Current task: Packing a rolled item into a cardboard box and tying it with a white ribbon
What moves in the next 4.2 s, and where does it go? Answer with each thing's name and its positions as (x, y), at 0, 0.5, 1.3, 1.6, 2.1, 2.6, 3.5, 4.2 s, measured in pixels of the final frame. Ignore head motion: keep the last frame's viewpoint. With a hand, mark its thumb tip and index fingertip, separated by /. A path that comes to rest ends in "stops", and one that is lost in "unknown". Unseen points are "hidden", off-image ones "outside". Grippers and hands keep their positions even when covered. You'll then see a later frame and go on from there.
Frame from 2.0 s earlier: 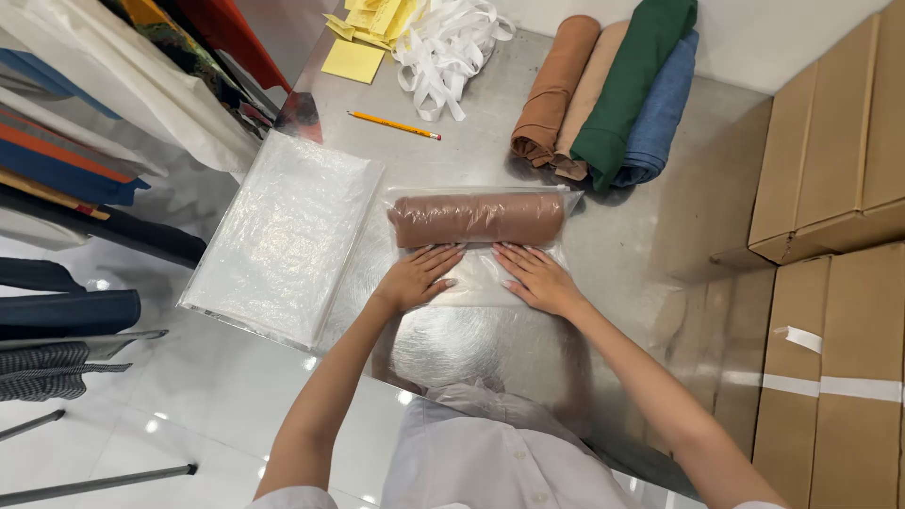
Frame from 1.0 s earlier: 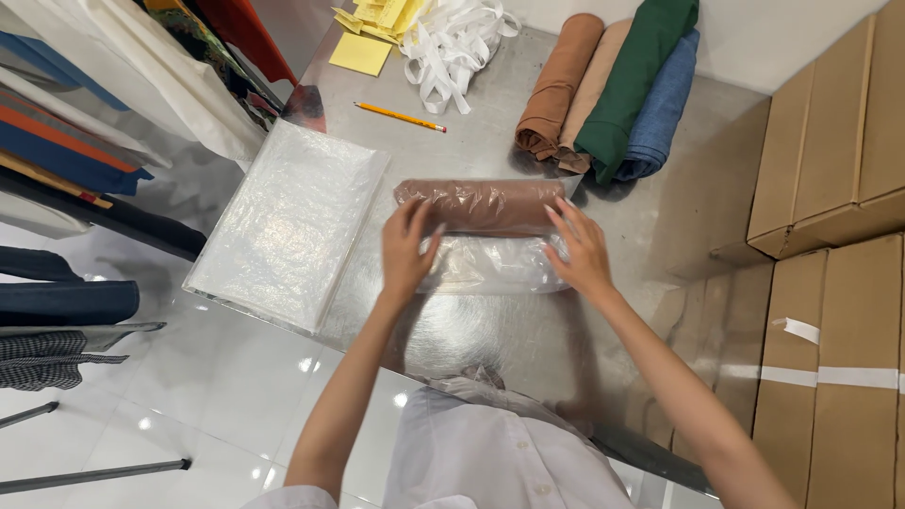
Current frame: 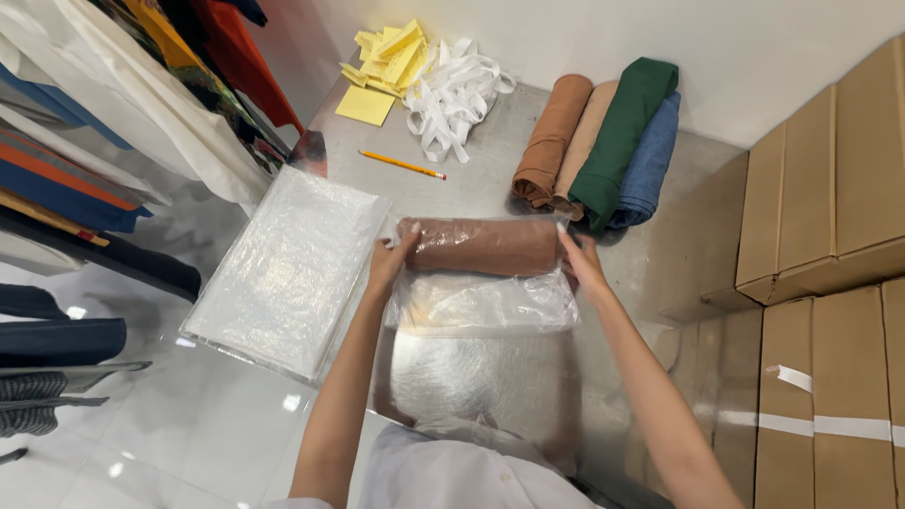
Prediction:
brown fabric roll in clear plastic bag: (481, 247) (435, 239) (305, 253) stops
brown cardboard box with hinged lid: hidden hidden hidden outside outside outside (788, 119) (593, 288)
left hand: (421, 229)/(388, 241) (387, 208)/(359, 218) (295, 189)/(290, 185) (443, 157)/(450, 158) (655, 172)/(656, 181) (783, 189)/(782, 202) (780, 120)/(698, 154) (457, 286)/(478, 305)
right hand: (559, 227)/(577, 233) (488, 196)/(525, 213) (497, 205)/(503, 199) (735, 257)/(734, 249) outside/(890, 272) outside (679, 243)/(681, 237) (743, 425)/(724, 402)

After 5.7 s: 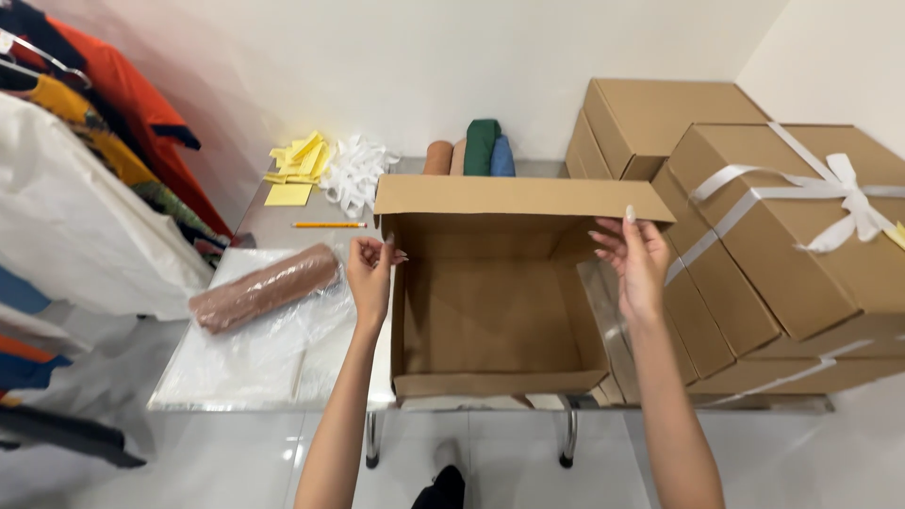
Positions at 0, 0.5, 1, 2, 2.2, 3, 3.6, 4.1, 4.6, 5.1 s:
brown fabric roll in clear plastic bag: (266, 288) (266, 288) (266, 288) (266, 288) (266, 288) (273, 282) (417, 254) (483, 270) (477, 266) (477, 266)
brown cardboard box with hinged lid: (502, 297) (501, 282) (494, 277) (494, 277) (494, 277) (494, 277) (494, 277) (494, 277) (489, 283) (497, 271)
left hand: (389, 239)/(382, 247) (402, 138)/(401, 143) (383, 198)/(390, 204) (264, 318)/(274, 320) (227, 308)/(235, 314) (210, 271)/(207, 298) (372, 231)/(352, 237) (439, 259)/(420, 258) (397, 192)/(389, 210) (401, 213)/(393, 199)
right hand: (631, 213)/(622, 221) (617, 156)/(617, 152) (598, 173)/(594, 170) (398, 291)/(397, 286) (352, 280)/(353, 274) (342, 261)/(354, 272) (480, 231)/(500, 244) (533, 255)/(556, 251) (561, 270)/(568, 254) (563, 266)/(570, 259)

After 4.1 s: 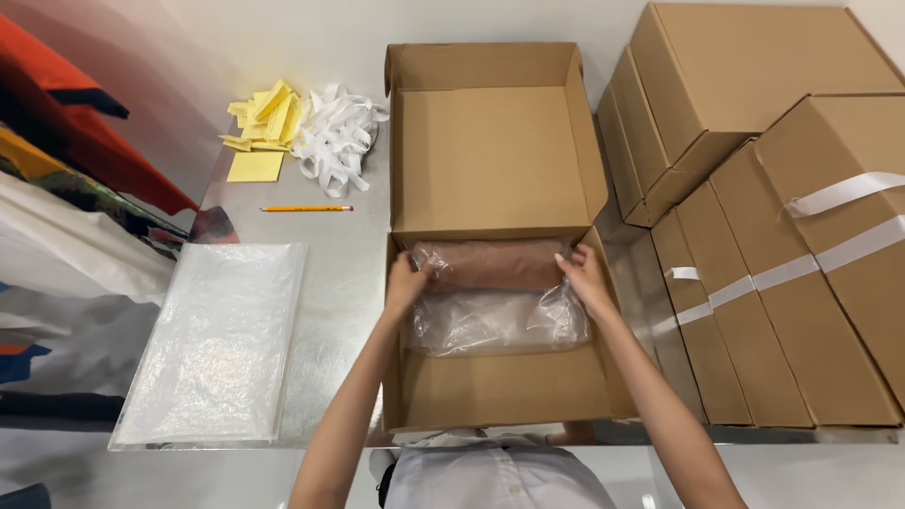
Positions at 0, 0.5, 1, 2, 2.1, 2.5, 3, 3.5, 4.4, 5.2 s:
brown cardboard box with hinged lid: (498, 290) (496, 289) (506, 285) (536, 352) (530, 352) (505, 336) (504, 335) (500, 329) (511, 304) (511, 304)
left hand: (437, 260)/(416, 254) (385, 167)/(378, 187) (389, 209)/(377, 189) (377, 345)/(371, 308) (384, 389)/(381, 360) (382, 465)/(394, 415) (383, 479)/(391, 423) (374, 468)/(397, 416) (318, 357)/(326, 341) (231, 205)/(240, 197)
right hand: (552, 255)/(579, 246) (585, 272)/(594, 251) (587, 268)/(596, 256) (755, 389)/(738, 321) (742, 425)/(717, 361) (668, 465)/(644, 413) (650, 469)/(636, 414) (596, 427)/(598, 381) (507, 271)/(512, 249) (335, 191)/(340, 194)

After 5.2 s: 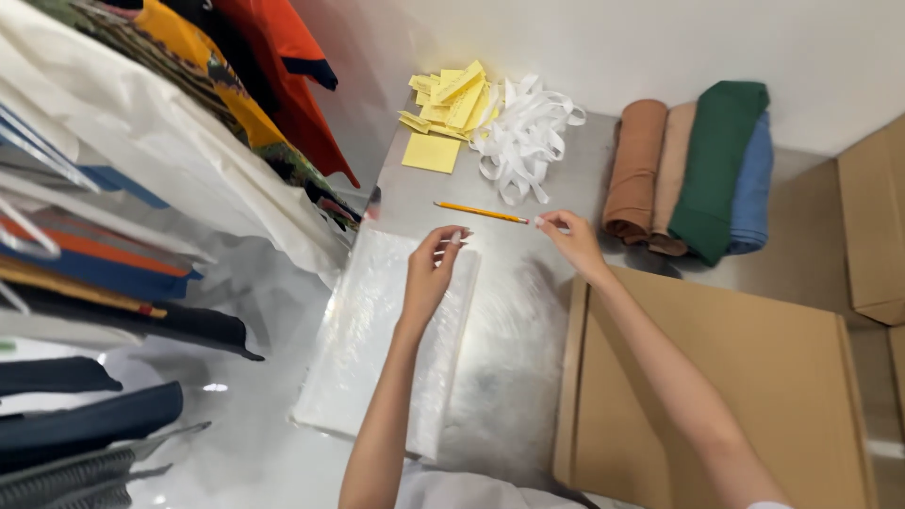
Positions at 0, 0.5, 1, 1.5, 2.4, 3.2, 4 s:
long white ribbon: hidden hidden (506, 221) (546, 225) (611, 376) outside outside
left hand: (459, 238)/(466, 229) (475, 193)/(484, 193) (509, 171)/(521, 179) (369, 220)/(378, 217) (631, 378)/(622, 385) (432, 491)/(442, 480) outside
right hand: (537, 221)/(539, 223) (516, 187)/(526, 170) (540, 190)/(515, 215) (671, 185)/(665, 185) (680, 351)/(611, 357) outside outside

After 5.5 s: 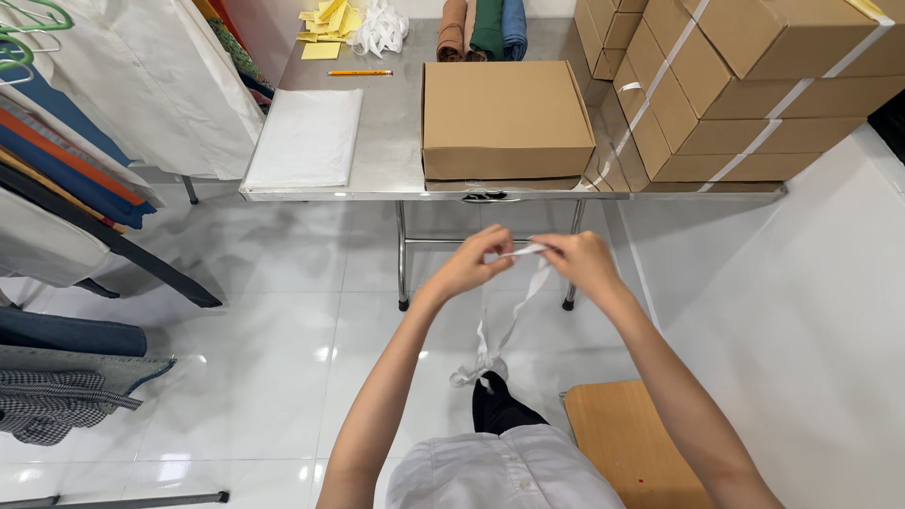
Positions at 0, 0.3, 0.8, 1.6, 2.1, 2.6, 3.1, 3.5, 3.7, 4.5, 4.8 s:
long white ribbon: (526, 250) (517, 219) (552, 203) (527, 231) (511, 210) (508, 213) (510, 162) (509, 121) (501, 113) stops
left hand: (514, 263)/(505, 259) (453, 228)/(446, 231) (493, 234)/(472, 201) (516, 222)/(514, 241) (419, 194)/(424, 209) (408, 199)/(414, 211) (423, 146)/(421, 157) (425, 106)/(423, 115) (421, 103)/(420, 114) stops
right hand: (548, 252)/(536, 241) (591, 225)/(582, 215) (577, 195)/(574, 188) (550, 229)/(539, 222) (598, 209)/(602, 211) (607, 210)/(620, 221) (601, 159)/(614, 170) (597, 118)/(609, 127) (581, 109)/(592, 116) (564, 102)/(577, 105) (576, 112)/(579, 118)

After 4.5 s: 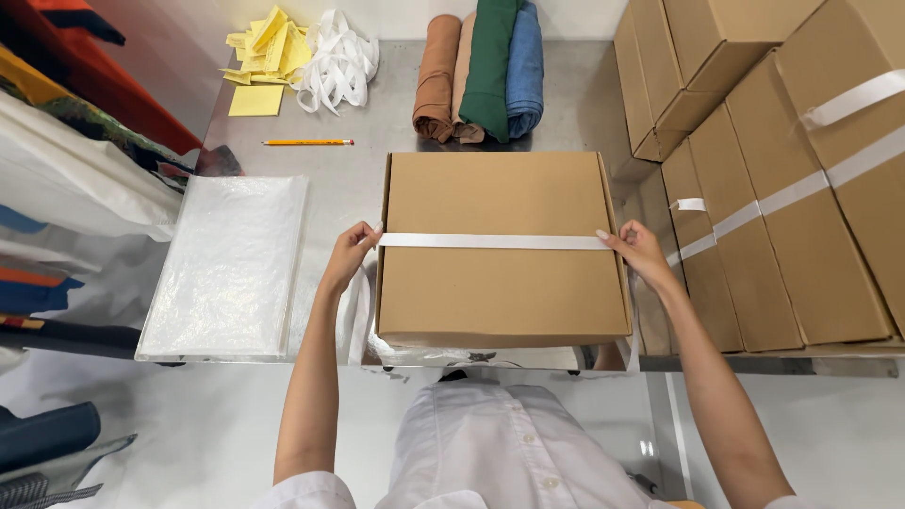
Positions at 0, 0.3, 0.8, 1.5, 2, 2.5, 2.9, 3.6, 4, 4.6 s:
brown cardboard box with hinged lid: (499, 245) (499, 245) (499, 245) (500, 247) (509, 199) (506, 146) (515, 138) (522, 132) (520, 133) (513, 129)
long white ribbon: (495, 242) (499, 245) (503, 244) (500, 243) (622, 257) (590, 215) (555, 199) (527, 191) stops
left hand: (380, 229)/(374, 242) (380, 237)/(377, 250) (382, 234)/(386, 244) (380, 248)/(389, 253) (362, 234)/(359, 248) (395, 198)/(399, 195) (467, 184)/(473, 182) (516, 180)/(525, 179) (516, 178)/(521, 184) (519, 182)/(524, 192)
right hand: (601, 233)/(619, 237) (616, 237)/(619, 245) (608, 248)/(607, 249) (609, 251)/(599, 244) (630, 218)/(622, 219) (614, 180)/(608, 179) (561, 183)/(557, 182) (537, 181)/(535, 184) (527, 178)/(527, 182) (520, 176)/(518, 178)

